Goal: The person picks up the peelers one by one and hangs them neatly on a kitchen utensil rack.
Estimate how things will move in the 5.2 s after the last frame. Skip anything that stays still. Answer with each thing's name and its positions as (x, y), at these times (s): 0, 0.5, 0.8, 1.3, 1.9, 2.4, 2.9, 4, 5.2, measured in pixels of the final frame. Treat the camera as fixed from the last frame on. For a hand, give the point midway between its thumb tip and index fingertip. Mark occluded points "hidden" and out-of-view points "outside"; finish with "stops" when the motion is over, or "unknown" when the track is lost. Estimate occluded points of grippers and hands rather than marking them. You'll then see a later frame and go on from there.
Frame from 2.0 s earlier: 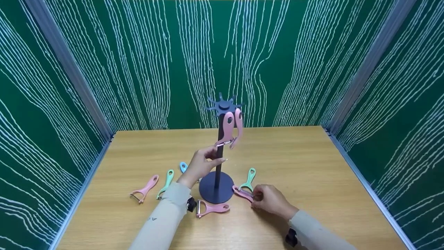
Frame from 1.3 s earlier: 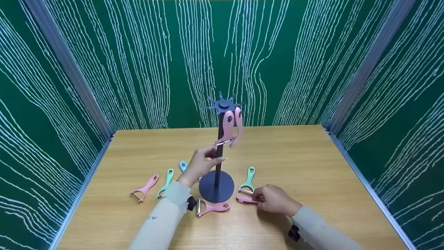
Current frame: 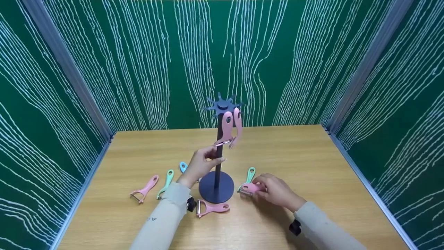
pink peeler: (253, 187) (253, 177) (253, 170) (255, 160) (255, 152) (256, 143) (259, 133) (256, 111) (244, 117)
right hand: (264, 187) (263, 177) (264, 171) (265, 161) (264, 153) (266, 143) (268, 133) (264, 111) (253, 116)

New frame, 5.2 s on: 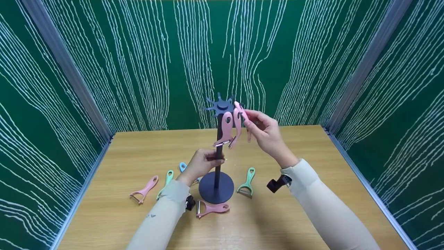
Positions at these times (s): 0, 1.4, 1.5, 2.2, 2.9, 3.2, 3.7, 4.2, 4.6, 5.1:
right hand: (253, 116) (261, 140) (261, 142) (261, 152) (259, 163) (258, 169) (254, 176) (250, 182) (253, 186) (258, 185)

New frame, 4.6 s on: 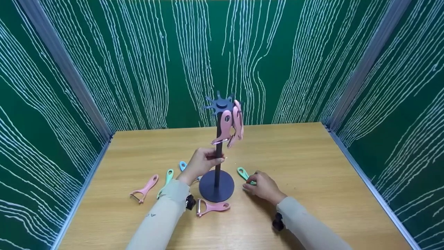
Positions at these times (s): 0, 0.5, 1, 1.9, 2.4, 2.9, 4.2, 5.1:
mint green peeler: (247, 177) (248, 179) (249, 176) (253, 167) (254, 165) (253, 161) (255, 141) (257, 125)
right hand: (253, 185) (258, 183) (261, 179) (265, 170) (265, 167) (266, 161) (266, 142) (268, 125)

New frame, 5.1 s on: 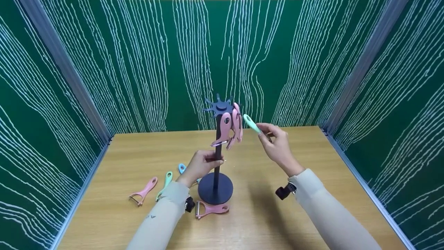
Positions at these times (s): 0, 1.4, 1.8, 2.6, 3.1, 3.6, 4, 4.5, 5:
mint green peeler: (255, 128) (251, 104) (245, 102) (240, 109) (242, 117) (242, 119) stops
right hand: (266, 128) (262, 105) (257, 104) (253, 111) (252, 117) (251, 119) (253, 124) (257, 136) (255, 150)

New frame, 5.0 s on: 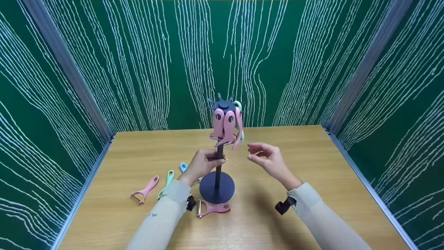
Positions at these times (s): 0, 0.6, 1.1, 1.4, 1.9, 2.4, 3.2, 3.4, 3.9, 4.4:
pink peeler: (213, 208) (213, 208) (213, 208) (213, 208) (213, 208) (213, 208) (215, 208) (218, 206) (231, 193) (240, 179)
right hand: (257, 150) (252, 167) (247, 180) (243, 188) (236, 198) (232, 205) (233, 207) (235, 203) (244, 191) (248, 173)

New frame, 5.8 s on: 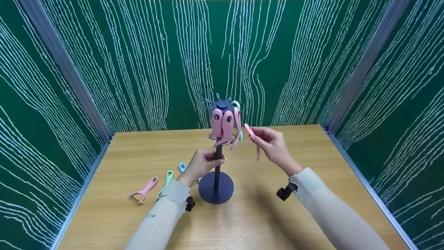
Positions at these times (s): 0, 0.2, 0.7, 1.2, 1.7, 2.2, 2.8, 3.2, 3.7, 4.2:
pink peeler: (255, 139) (254, 133) (254, 123) (252, 111) (247, 103) (239, 99) (233, 101) (229, 99) stops
right hand: (258, 131) (258, 126) (258, 115) (256, 104) (251, 96) (246, 97) (245, 105) (251, 114) (257, 125) (256, 137)

